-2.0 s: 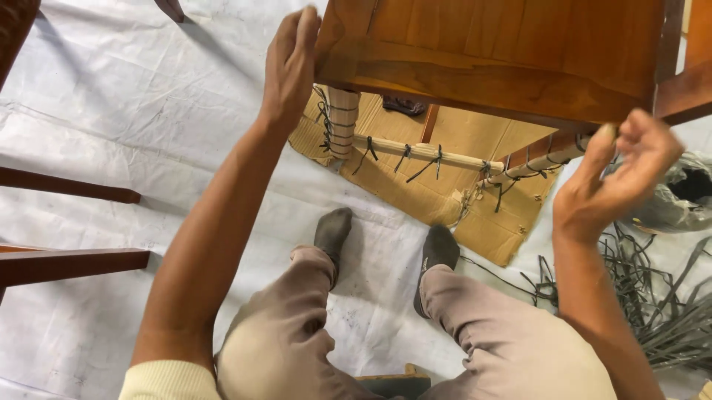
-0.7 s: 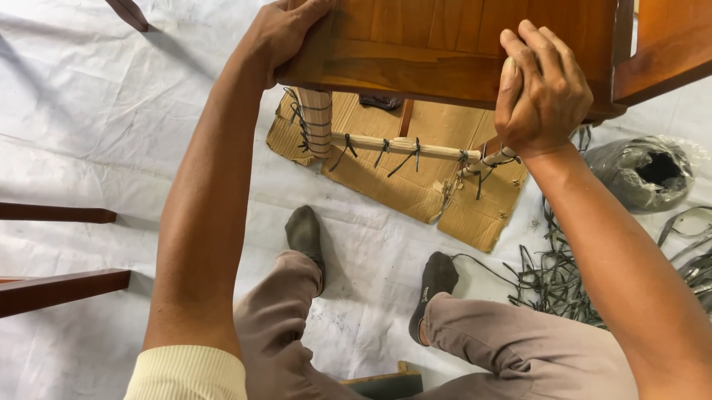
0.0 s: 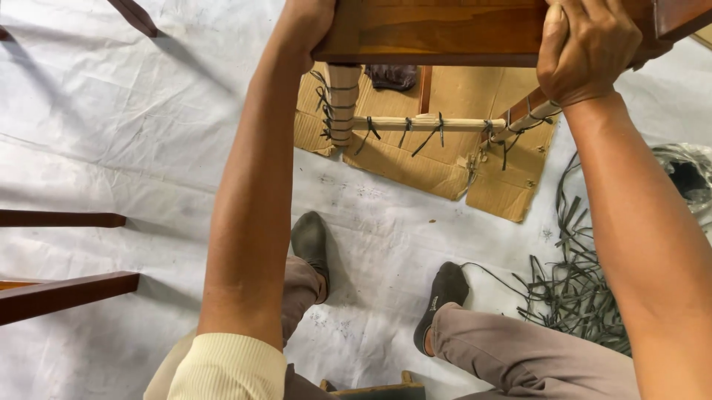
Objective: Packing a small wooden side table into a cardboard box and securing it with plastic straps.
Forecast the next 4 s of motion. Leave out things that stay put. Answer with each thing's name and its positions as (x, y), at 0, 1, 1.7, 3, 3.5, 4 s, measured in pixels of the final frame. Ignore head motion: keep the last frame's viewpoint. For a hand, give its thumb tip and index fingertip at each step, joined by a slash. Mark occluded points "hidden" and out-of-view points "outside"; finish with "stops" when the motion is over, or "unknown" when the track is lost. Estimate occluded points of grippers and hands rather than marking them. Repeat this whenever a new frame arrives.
small wooden table with wrapped legs: (467, 33) (461, 46) (443, 49) (521, 94) (530, 110) (532, 119)
flattened cardboard mat: (434, 144) (434, 144) (392, 141) (377, 162) (397, 187) (398, 197)
left hand: outside/(345, 1) (336, 9)/(340, 19) (315, 161)/(289, 151) (359, 230)/(354, 234) (401, 259)/(401, 266) (409, 269)/(388, 263)
right hand: (572, 15)/(554, 5) (579, 23)/outside (394, 112)/(418, 42) (535, 144)/(528, 126) (637, 154)/(623, 130) (571, 244)/(651, 179)

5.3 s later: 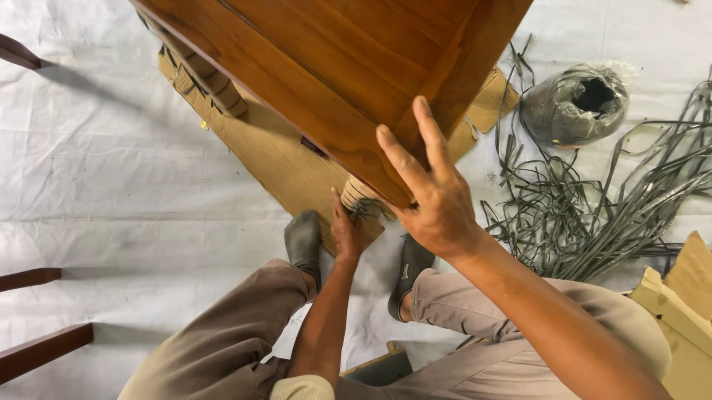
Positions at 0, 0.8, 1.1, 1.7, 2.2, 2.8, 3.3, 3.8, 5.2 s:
small wooden table with wrapped legs: (345, 61) (359, 100) (374, 89) (358, 51) (378, 39) (363, 15) (351, 33) (377, 53) (634, 123)
flattened cardboard mat: (300, 161) (300, 161) (314, 172) (299, 158) (310, 117) (324, 122) (328, 170) (380, 135) (380, 135)
left hand: (356, 219)/(331, 189) (290, 196)/(263, 194) (283, 186)/(279, 193) (282, 189)/(281, 195) (312, 172)/(314, 184) (343, 181)/(345, 193) (359, 215)/(363, 226) (407, 222)/(406, 233) (557, 290)/(551, 284)
right hand: (374, 195)/(382, 130) (350, 193)/(369, 128) (352, 193)/(358, 142) (452, 86)/(470, 65) (503, 8)/outside outside (554, 35)/(565, 9) (560, 46)/(577, 19) (579, 297)/(591, 297)

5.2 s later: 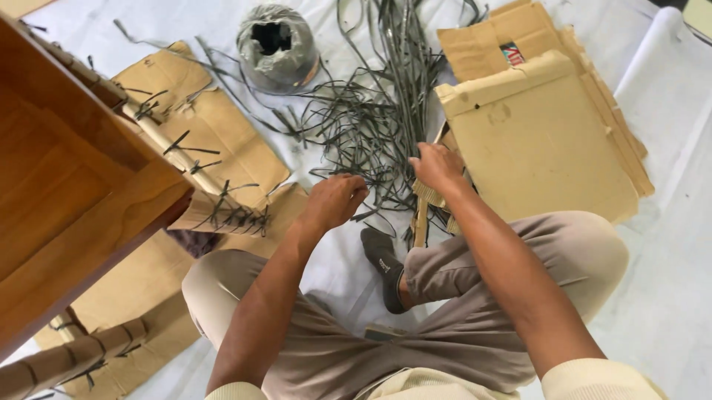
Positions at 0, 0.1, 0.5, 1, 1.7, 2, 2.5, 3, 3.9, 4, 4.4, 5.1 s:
creased cardboard sheet with a hole: (540, 144) (540, 144) (542, 152) (540, 148) (541, 161) (540, 157) (454, 110) (387, 108) (4, 264) outside (9, 273) (26, 228)
left hand: (365, 192)/(362, 191) (372, 193)/(370, 192) (381, 198)/(378, 197) (387, 193)/(385, 191) (393, 197)/(393, 193) (392, 196)/(391, 192) (390, 177)/(380, 155) (364, 142)/(369, 137) (124, 353)/(124, 356) (98, 378)/(108, 377) outside outside
right hand: (412, 158)/(421, 146) (433, 162)/(443, 160) (486, 192)/(473, 197) (498, 167)/(492, 167) (496, 220)/(476, 224) (503, 209)/(496, 206) (470, 178)/(466, 171) (408, 208)/(400, 222) (280, 227)/(258, 201) (254, 218)/(243, 183) (126, 188)/(125, 143) (120, 110)/(97, 88)

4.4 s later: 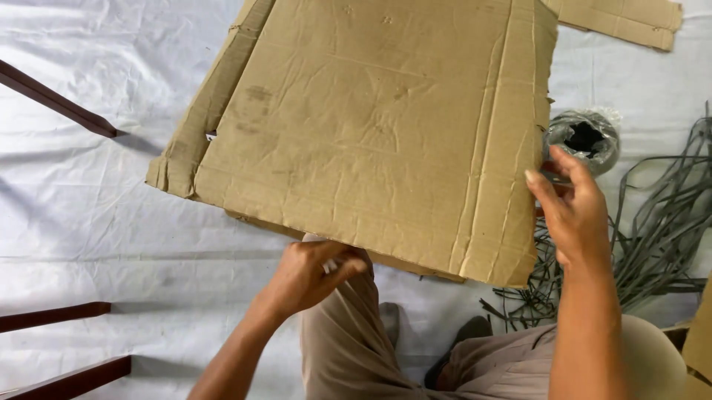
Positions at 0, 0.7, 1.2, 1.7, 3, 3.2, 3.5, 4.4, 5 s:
creased cardboard sheet with a hole: (367, 122) (382, 106) (373, 107) (372, 105) (346, 72) (340, 72) (335, 108) stops
left hand: (359, 256)/(351, 252) (243, 60)/(208, 27) (247, 2)/(239, 30) outside/(241, 31) (407, 154)/(402, 126) (393, 147)/(396, 128) (495, 227)/(500, 219) (498, 306)/(504, 295) (493, 308)/(497, 296)
right hand: (536, 174)/(553, 147) (553, 121)/(558, 98) (506, 57)/(533, 53) (516, 37)/(524, 65) (417, 173)/(413, 141) (420, 185)/(416, 153) (501, 242)/(502, 222) (556, 351)/(558, 353) (565, 333)/(567, 325)

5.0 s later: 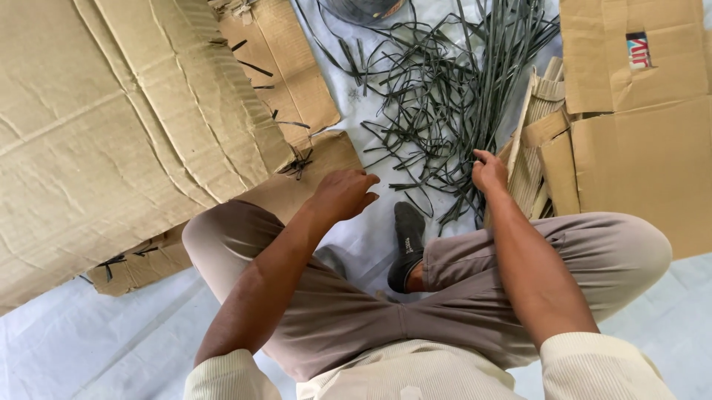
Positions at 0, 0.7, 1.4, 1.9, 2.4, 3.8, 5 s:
gray plastic strap: (474, 164) (436, 143) (352, 157) (300, 175) (166, 227) (202, 209) (81, 283)
left hand: (375, 198)/(375, 183) (381, 184)/(386, 167) (333, 143)/(339, 144) (265, 158)/(278, 163) (131, 228)/(147, 221) (91, 215)/(88, 201) (118, 276)/(94, 265)
right hand: (478, 160)/(478, 151) (438, 143)/(438, 135) (364, 169)/(372, 161) (321, 190)/(333, 184) (189, 232)/(202, 226) (108, 188)/(125, 188) (230, 195)/(233, 192)

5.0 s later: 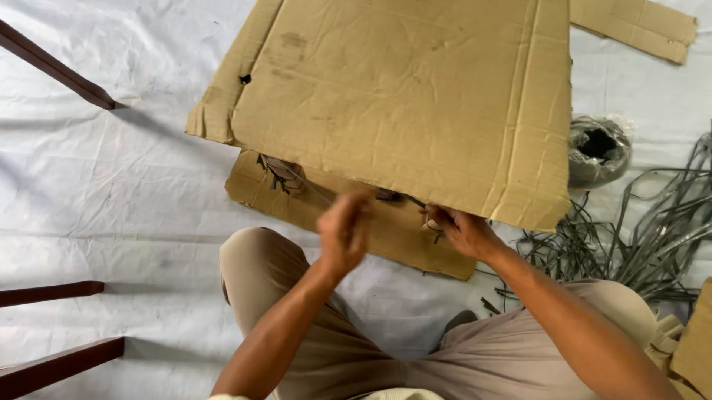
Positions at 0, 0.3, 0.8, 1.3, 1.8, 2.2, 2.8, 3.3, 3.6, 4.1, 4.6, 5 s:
gray plastic strap: (311, 189) (359, 211) (342, 195) (348, 207) (335, 195) (336, 196) (614, 167) (597, 136) (565, 139) (356, 100) (379, 113) (382, 113)
left hand: (363, 208)/(368, 192) (451, 250)/(459, 240) (387, 189)/(389, 190) (431, 206)/(433, 210) (399, 186)/(399, 171) (440, 187)/(444, 169) (343, 192)/(348, 178) (199, 153)/(223, 162) (124, 53)/(169, 64) (527, 135)/(507, 139) (555, 146)/(548, 131) (542, 173)/(535, 158)
right hand: (430, 212)/(424, 210) (452, 229)/(443, 208) (467, 228)/(466, 227) (461, 225)/(461, 219) (510, 193)/(511, 169) (512, 183)/(503, 165) (640, 163)/(693, 143) (579, 164)/(606, 141) (564, 163)/(570, 158) (555, 158)/(561, 157) (574, 161)/(582, 170) (556, 165)/(568, 164)

